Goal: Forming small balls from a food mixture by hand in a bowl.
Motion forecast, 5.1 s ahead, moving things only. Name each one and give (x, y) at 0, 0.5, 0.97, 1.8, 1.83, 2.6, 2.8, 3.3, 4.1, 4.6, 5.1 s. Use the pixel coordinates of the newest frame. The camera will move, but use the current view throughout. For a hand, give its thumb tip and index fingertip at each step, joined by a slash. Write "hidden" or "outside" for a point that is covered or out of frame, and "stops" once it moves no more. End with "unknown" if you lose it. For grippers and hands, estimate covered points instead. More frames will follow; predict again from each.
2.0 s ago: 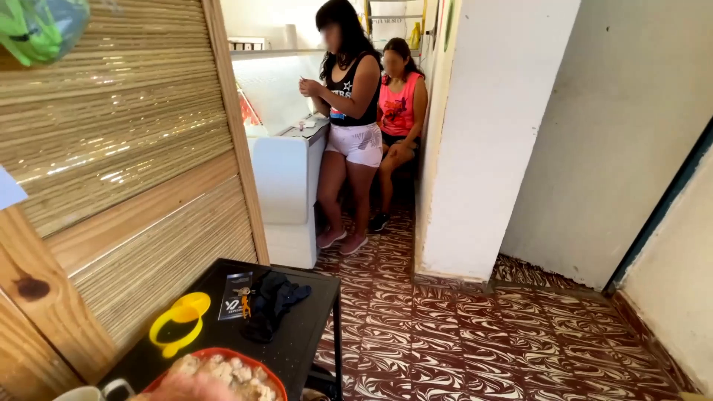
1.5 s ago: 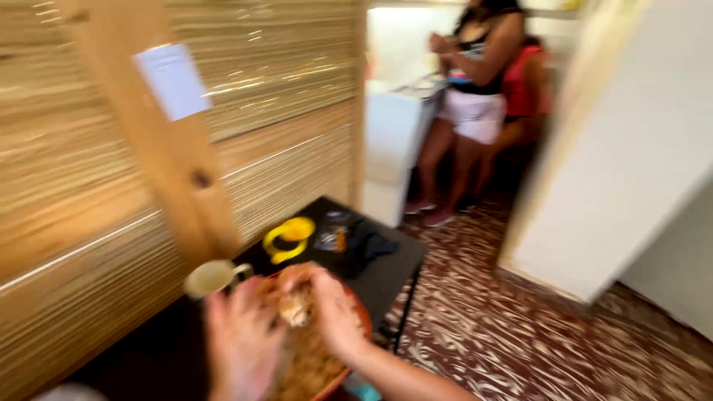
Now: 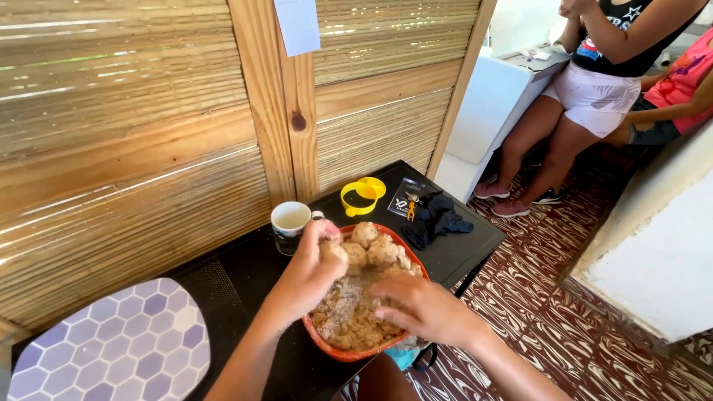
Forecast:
beige food mixture ball: (333, 256) (347, 273) hidden hidden hidden (317, 297) stops
beige food mixture ball: hidden hidden hidden hidden hidden hidden (393, 281) (367, 278) (364, 271) (401, 262) (405, 256)
left hand: (340, 254)/(343, 238) (362, 284)/(362, 260) (332, 310)/(346, 276) (391, 286)/(390, 274) (391, 287)/(391, 275) (384, 281)/(386, 274) (382, 278)/(384, 266) (333, 233)/(363, 237) (354, 236)/(361, 238) (405, 264)/(411, 260) (402, 268)/(398, 256)
right hand: (375, 308)/(366, 292) (381, 344)/(368, 306) (386, 339)/(383, 309) (396, 323)/(405, 312) (393, 322)/(400, 311) (394, 328)/(398, 318) (391, 322)/(393, 315) (366, 282)/(361, 265) (381, 281)/(376, 276) (396, 233)/(386, 244) (413, 205)/(397, 242)

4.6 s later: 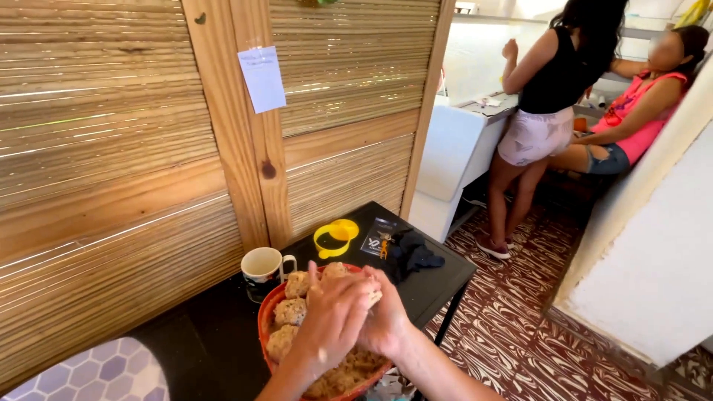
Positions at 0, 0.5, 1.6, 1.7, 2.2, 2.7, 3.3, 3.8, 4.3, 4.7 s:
beige food mixture ball: (365, 296) (366, 289) (353, 310) (358, 300) (350, 306) (320, 310) (322, 314) (319, 311) (289, 301) (325, 314)
left hand: (368, 298)/(375, 294) (364, 301)/(360, 289) (363, 310)/(359, 267) (368, 319)/(369, 274) (344, 296)/(348, 258) (314, 271)/(326, 283) (324, 278)/(330, 296) (320, 305)/(323, 290) (291, 294)/(300, 281) (330, 325)/(325, 307)
right hand: (361, 269)/(351, 280) (371, 239)/(358, 276) (374, 272)/(348, 290) (362, 279)/(346, 296) (351, 284)/(341, 299) (331, 346)/(330, 280) (343, 325)/(343, 297) (341, 324)/(339, 317) (351, 316)/(344, 310) (352, 318)/(343, 306)

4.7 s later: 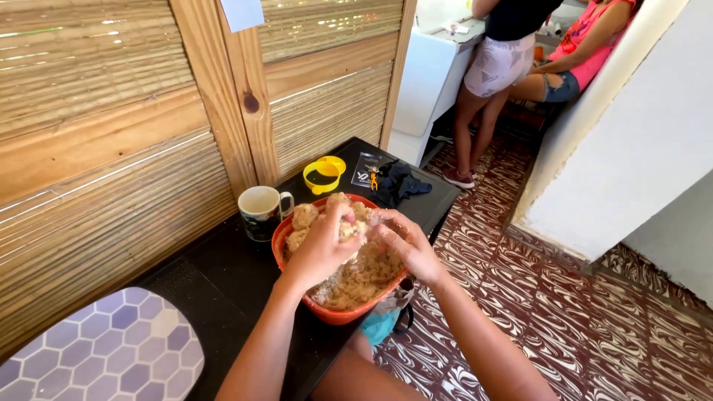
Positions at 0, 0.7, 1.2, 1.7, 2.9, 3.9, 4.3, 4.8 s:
beige food mixture ball: (351, 231) (359, 235) (356, 226) (339, 219) (375, 190) (372, 204) (348, 195) (346, 209)
left hand: (358, 239)/(350, 225) (383, 241)/(374, 233) (371, 231)/(372, 225) (355, 227)/(361, 223) (343, 167)/(363, 168) (376, 203)/(372, 177) (330, 182)/(333, 174) (356, 232)/(351, 193)
right hand: (378, 231)/(367, 221) (371, 236)/(368, 226) (382, 234)/(373, 226) (379, 233)/(375, 226) (386, 150)/(361, 183) (373, 185)/(341, 197) (353, 212)/(332, 187) (378, 229)/(361, 198)

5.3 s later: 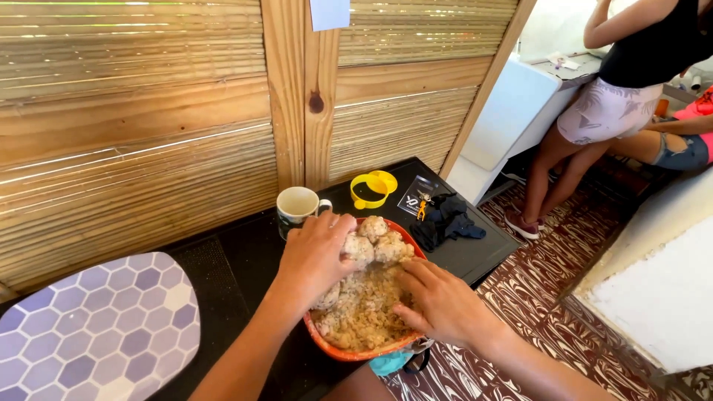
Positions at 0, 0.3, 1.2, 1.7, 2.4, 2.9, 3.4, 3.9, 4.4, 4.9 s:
beige food mixture ball: hidden hidden hidden hidden (403, 284) (359, 238) (381, 253) (414, 247) (411, 264) (397, 272)
left hand: (351, 261)/(353, 232) (358, 269)/(358, 236) (356, 262)/(358, 230) (351, 262)/(351, 229) (362, 225)/(355, 195) (352, 212)/(377, 212) (375, 217)/(388, 239) (411, 229)/(420, 241) (412, 284)/(430, 252) (387, 233)/(398, 234)
right hand: (394, 308)/(395, 278) (399, 312)/(396, 288) (389, 317)/(380, 281) (380, 333)/(381, 310) (394, 276)/(394, 293) (372, 253)/(355, 230) (400, 304)/(388, 219) (447, 235)/(406, 225) (414, 217)/(399, 224) (452, 292)/(407, 217)

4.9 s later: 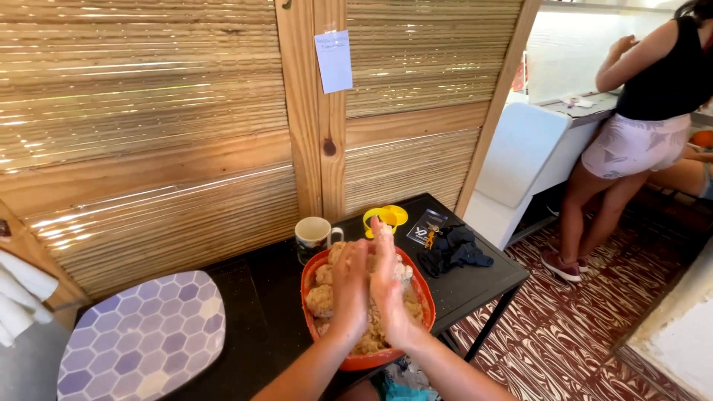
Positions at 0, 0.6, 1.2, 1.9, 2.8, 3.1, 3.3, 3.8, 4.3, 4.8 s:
beige food mixture ball: (370, 270) (407, 261) (375, 272) (376, 261) (366, 264) (350, 253) (371, 261) (377, 271) (331, 274) (368, 282)
left hand: (365, 240)/(379, 245) (412, 258)/(411, 257) (373, 243)/(384, 241) (367, 239)/(377, 240) (377, 282)/(378, 261) (362, 269)/(361, 251) (385, 279)/(384, 250) (381, 275)/(384, 223) (328, 234)/(348, 237) (367, 252)/(365, 230)
right hand: (397, 274)/(378, 226) (411, 221)/(383, 238) (378, 284)/(382, 228) (377, 293)/(386, 267) (377, 288)/(389, 276) (395, 295)/(393, 279) (409, 276)/(400, 261) (380, 237)/(367, 248) (321, 311)/(324, 250) (389, 235)/(356, 249)

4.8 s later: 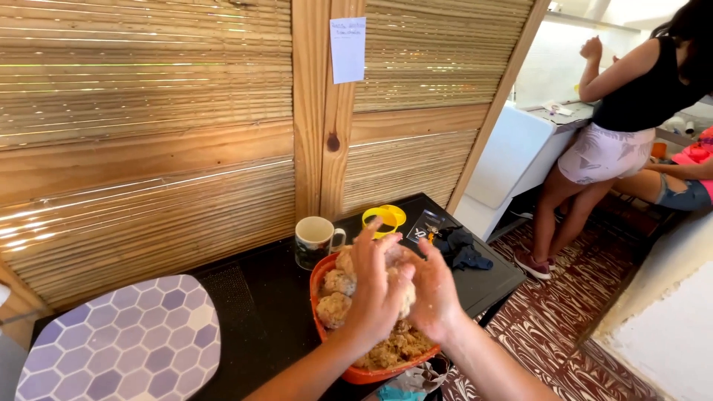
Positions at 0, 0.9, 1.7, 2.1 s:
beige food mixture ball: (401, 292) (382, 277) (410, 274) (382, 284)
left hand: (407, 260)/(399, 235) (385, 256)/(395, 270) (356, 227)/(390, 231) (367, 234)/(402, 247)
right hand: (422, 241)/(383, 254) (448, 262)/(401, 234) (413, 241)/(406, 264) (374, 337)/(378, 252)

